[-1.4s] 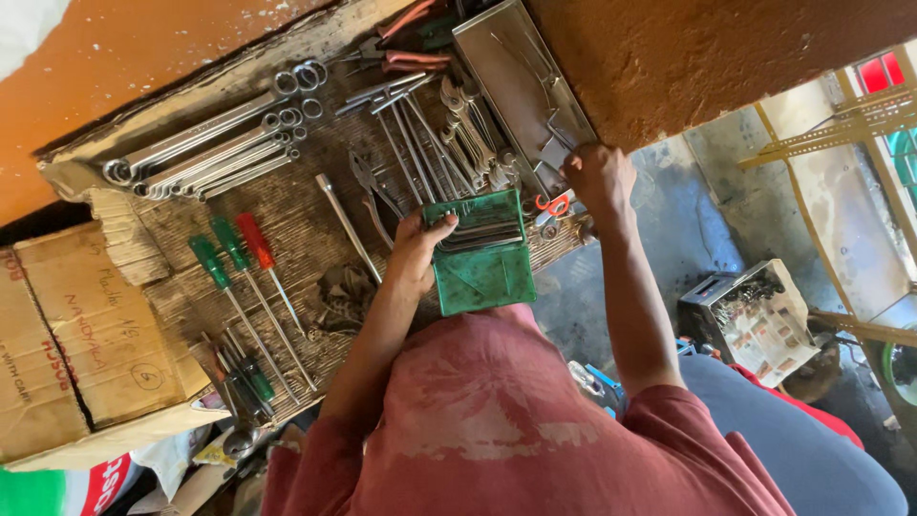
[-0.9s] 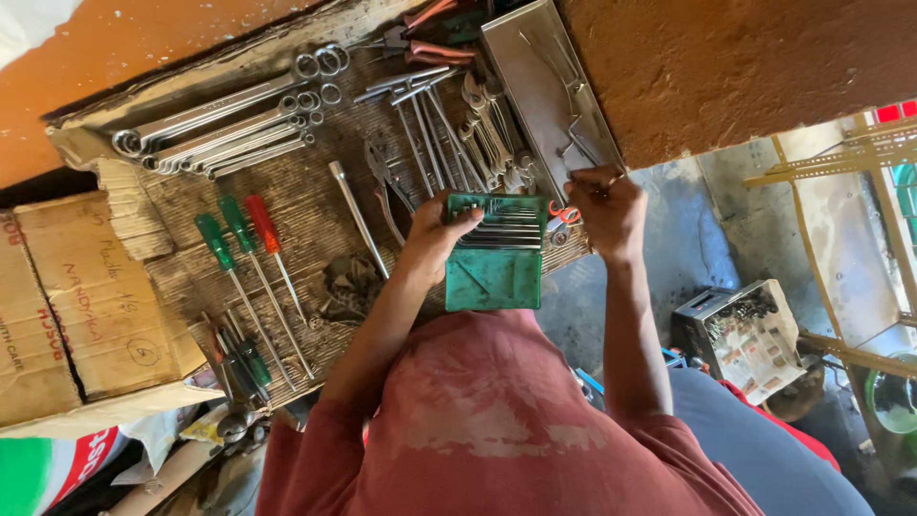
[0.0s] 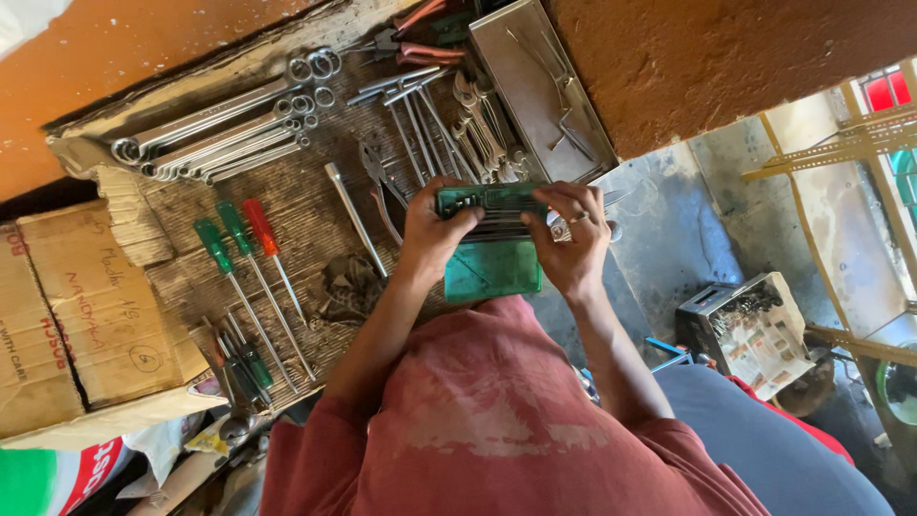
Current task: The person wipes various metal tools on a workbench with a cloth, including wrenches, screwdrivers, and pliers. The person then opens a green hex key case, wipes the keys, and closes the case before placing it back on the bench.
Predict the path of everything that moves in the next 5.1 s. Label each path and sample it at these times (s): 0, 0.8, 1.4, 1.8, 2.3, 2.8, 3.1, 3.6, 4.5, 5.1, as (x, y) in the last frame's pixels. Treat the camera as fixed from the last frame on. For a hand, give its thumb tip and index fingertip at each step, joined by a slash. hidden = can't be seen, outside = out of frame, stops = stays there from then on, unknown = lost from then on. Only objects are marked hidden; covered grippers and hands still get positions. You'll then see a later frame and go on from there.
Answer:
green hex key case: (491, 239) (488, 245) (473, 214) (486, 220) (546, 118) (540, 104) stops
small open-end wrench: hidden hidden hidden hidden hidden hidden hidden hidden (523, 107) (483, 126)
left hand: (479, 213)/(472, 195) (472, 217)/(457, 206) (450, 222)/(439, 194) (467, 226)/(452, 215) (370, 277)/(337, 253) (380, 294)/(347, 270) (380, 295)/(347, 270) (383, 294)/(347, 270) (509, 142)/(506, 119) (480, 123)/(476, 121)
right hand: (522, 216)/(537, 190) (525, 215)/(525, 209) (534, 229)/(508, 213) (516, 228)/(513, 219) (574, 133)/(568, 128) (568, 136)/(568, 113) (578, 170)/(575, 166) (590, 176)/(580, 171) (535, 89)/(527, 86) (487, 108)/(484, 88)

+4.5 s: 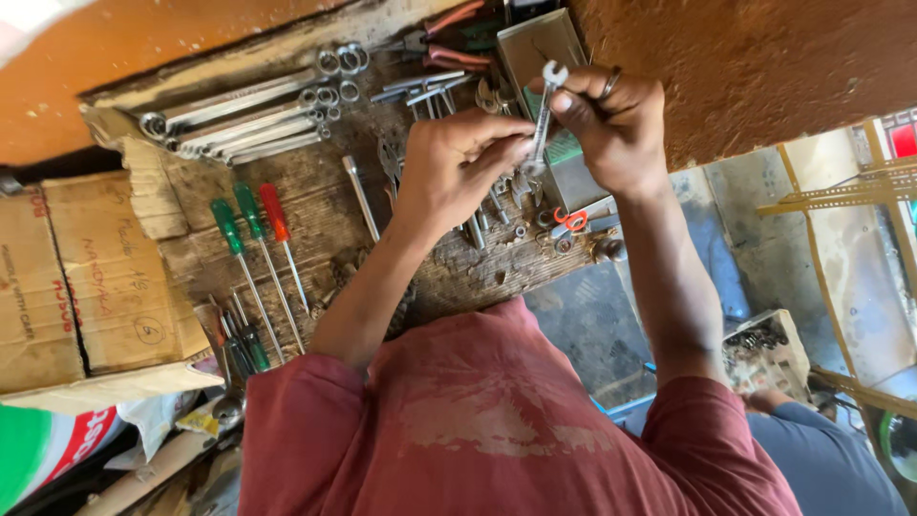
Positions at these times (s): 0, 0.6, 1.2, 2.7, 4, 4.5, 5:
dark dirty cloth: (351, 278) (351, 278) (351, 278) (351, 278) (356, 328) (570, 353) outside
small open-end wrench: (543, 118) (502, 134) (503, 214) (481, 160) (474, 167) hidden hidden
left hand: (525, 149)/(525, 127) (499, 130)/(495, 128) (478, 168)/(468, 171) (450, 171)/(448, 158) (323, 331)/(324, 314) (550, 369)/(567, 331) (592, 499)/(639, 508)
right hand: (556, 100)/(549, 97) (508, 116)/(506, 96) (512, 229)/(515, 218) (490, 188)/(481, 179) (521, 245)/(520, 241) (559, 329)/(550, 320) (645, 505)/(624, 470)

